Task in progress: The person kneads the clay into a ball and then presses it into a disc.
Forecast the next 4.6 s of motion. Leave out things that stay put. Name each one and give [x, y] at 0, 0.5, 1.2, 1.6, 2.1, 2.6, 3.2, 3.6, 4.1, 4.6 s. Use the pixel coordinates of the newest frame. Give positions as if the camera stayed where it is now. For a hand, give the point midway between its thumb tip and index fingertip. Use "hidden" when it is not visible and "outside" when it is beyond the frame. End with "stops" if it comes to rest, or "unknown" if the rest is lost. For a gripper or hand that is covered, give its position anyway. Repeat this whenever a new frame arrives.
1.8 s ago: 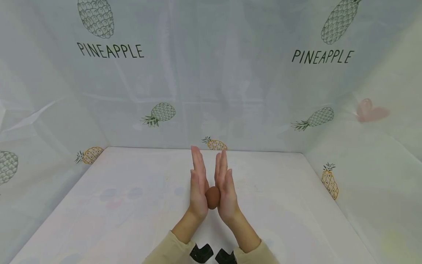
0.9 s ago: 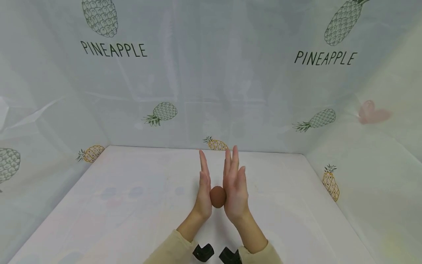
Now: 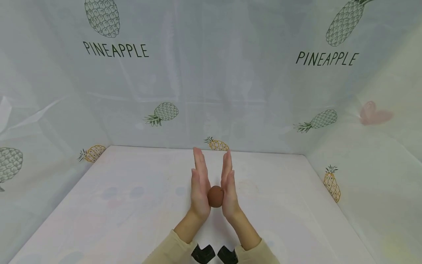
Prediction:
brown clay ball: [216, 197] [206, 195] [217, 197] [221, 198] [217, 197] [209, 195] [219, 196] [227, 197] [218, 197] [210, 195]
left hand: [194, 159] [181, 152] [201, 160] [207, 163] [201, 160] [189, 153] [207, 163] [218, 170] [204, 162] [190, 156]
right hand: [233, 161] [222, 164] [240, 159] [245, 158] [231, 161] [221, 164] [238, 157] [248, 154] [232, 159] [223, 162]

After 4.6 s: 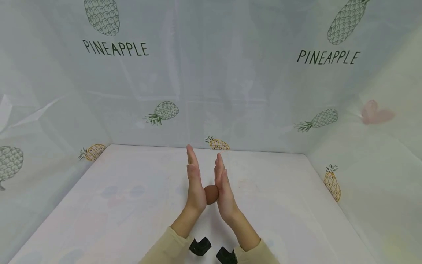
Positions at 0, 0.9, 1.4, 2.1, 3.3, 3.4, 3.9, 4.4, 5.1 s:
brown clay ball: [211, 194] [222, 196] [217, 195] [207, 194] [223, 197] [222, 198] [211, 196] [214, 195] [223, 197]
left hand: [190, 155] [212, 165] [200, 159] [184, 153] [212, 164] [210, 164] [195, 155] [200, 158] [214, 165]
right hand: [224, 161] [236, 156] [230, 159] [221, 163] [238, 156] [236, 157] [221, 162] [226, 160] [237, 156]

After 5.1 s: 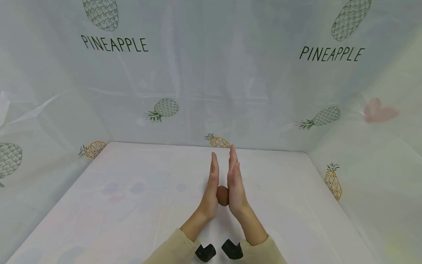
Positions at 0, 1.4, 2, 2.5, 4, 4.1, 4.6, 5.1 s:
brown clay ball: [223, 196] [206, 191] [220, 195] [219, 195] [220, 195] [222, 195] [222, 195] [212, 195]
left hand: [214, 164] [182, 152] [209, 162] [205, 161] [210, 161] [213, 163] [212, 162] [199, 154]
right hand: [237, 154] [219, 161] [232, 156] [234, 155] [233, 155] [236, 154] [235, 155] [221, 160]

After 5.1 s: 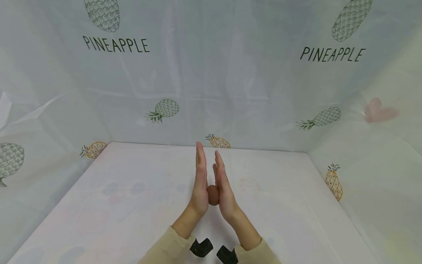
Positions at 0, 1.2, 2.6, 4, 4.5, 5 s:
brown clay ball: [213, 195] [226, 197] [210, 193] stops
left hand: [200, 154] [220, 167] [190, 154] [194, 158] stops
right hand: [222, 160] [244, 153] [222, 159] stops

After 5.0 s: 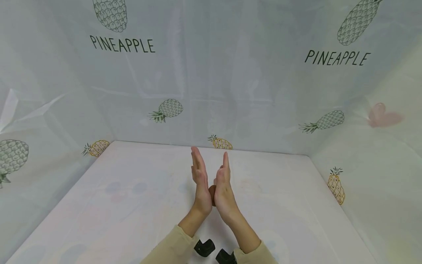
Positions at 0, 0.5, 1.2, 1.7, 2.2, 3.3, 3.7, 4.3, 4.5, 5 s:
brown clay ball: [213, 196] [213, 196] [225, 189] [245, 183] hidden hidden hidden hidden hidden hidden
left hand: [196, 159] [199, 159] [194, 152] [199, 157] [197, 167] [200, 175] [200, 175] [199, 174] [200, 174] [202, 176]
right hand: [224, 161] [222, 161] [236, 156] [250, 154] [245, 160] [241, 171] [238, 176] [239, 180] stops

